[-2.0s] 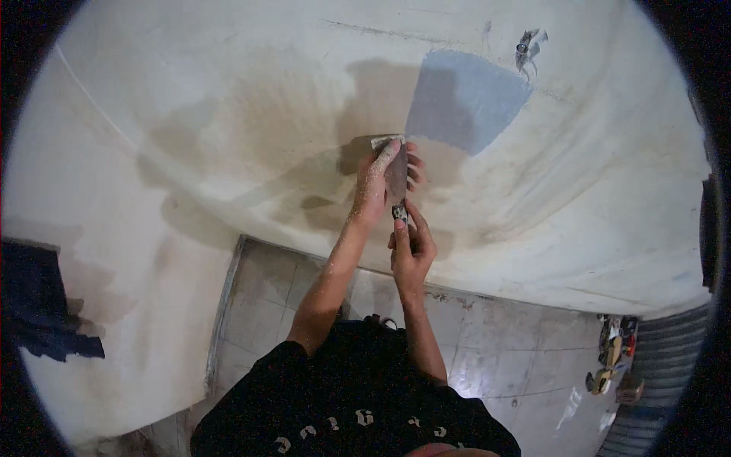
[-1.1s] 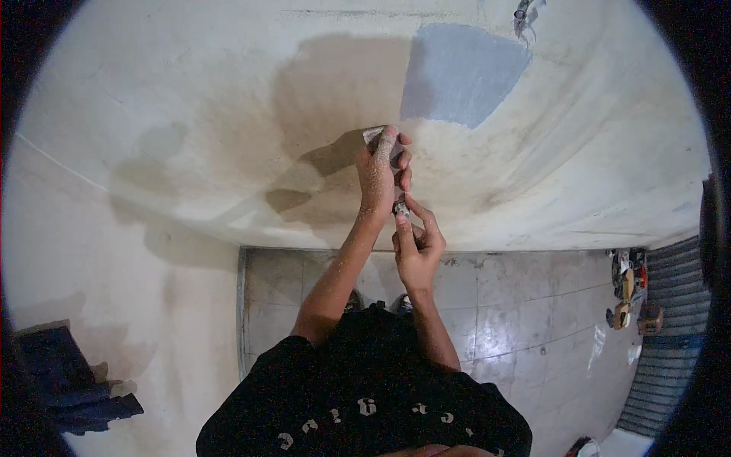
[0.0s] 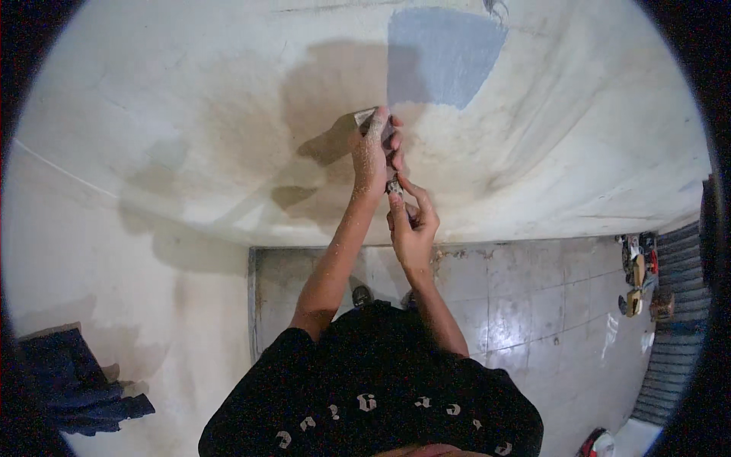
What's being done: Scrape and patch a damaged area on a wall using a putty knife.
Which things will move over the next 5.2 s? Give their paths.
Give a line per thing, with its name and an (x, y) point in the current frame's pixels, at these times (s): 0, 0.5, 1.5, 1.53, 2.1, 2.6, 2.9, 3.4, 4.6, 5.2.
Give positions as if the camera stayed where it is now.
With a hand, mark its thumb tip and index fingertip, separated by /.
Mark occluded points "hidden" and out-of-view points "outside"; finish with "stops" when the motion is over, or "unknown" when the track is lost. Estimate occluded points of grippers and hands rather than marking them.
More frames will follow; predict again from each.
metal putty knife with black handle: (391, 174) (391, 168) (391, 160) (391, 160) (390, 154) (391, 125) (390, 128) (389, 142) (389, 121) (392, 128)
left hand: (383, 98)/(397, 117) (384, 97)/(397, 116) (385, 84)/(399, 104) (385, 84)/(399, 104) (385, 74)/(400, 95) (387, 46)/(404, 69) (387, 47)/(403, 71) (386, 60)/(401, 80) unknown
right hand: (395, 186)/(399, 168) (392, 185)/(399, 167) (395, 180)/(400, 159) (395, 179)/(400, 158) (393, 174)/(398, 153) (398, 158)/(401, 136) (396, 160)/(399, 136) (395, 167)/(398, 144) (392, 153)/(398, 132) (395, 156)/(401, 136)

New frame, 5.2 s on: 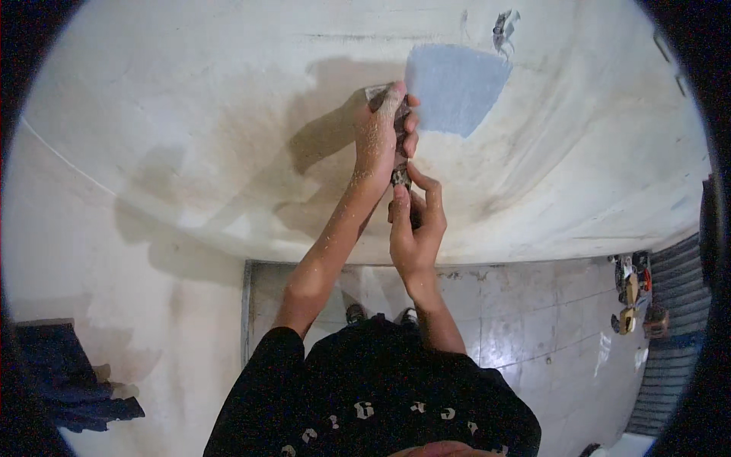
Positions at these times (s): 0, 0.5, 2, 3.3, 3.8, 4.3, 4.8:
metal putty knife with black handle: (400, 163) (401, 156) (400, 145) (405, 156) (403, 133) (404, 155) (407, 209)
left hand: (401, 88)/(412, 109) (401, 79)/(413, 102) (400, 67)/(412, 89) (400, 76)/(412, 97) (397, 59)/(410, 82) (404, 65)/(415, 88) (399, 163)/(411, 174)
right hand: (402, 188)/(407, 170) (401, 183)/(407, 165) (402, 172)/(408, 155) (404, 181)/(408, 166) (405, 161)/(409, 144) (407, 169)/(412, 154) (410, 232)/(422, 215)

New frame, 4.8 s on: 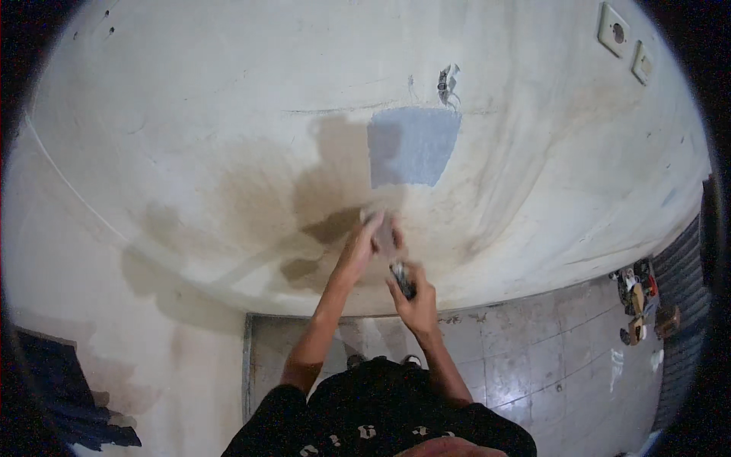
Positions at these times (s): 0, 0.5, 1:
metal putty knife with black handle: (391, 255) (427, 301) (416, 204)
left hand: (381, 212)/(393, 222) (293, 331)/(292, 330) (389, 155)/(412, 160)
right hand: (395, 276)/(405, 259) (433, 312)/(428, 312) (419, 235)/(430, 208)

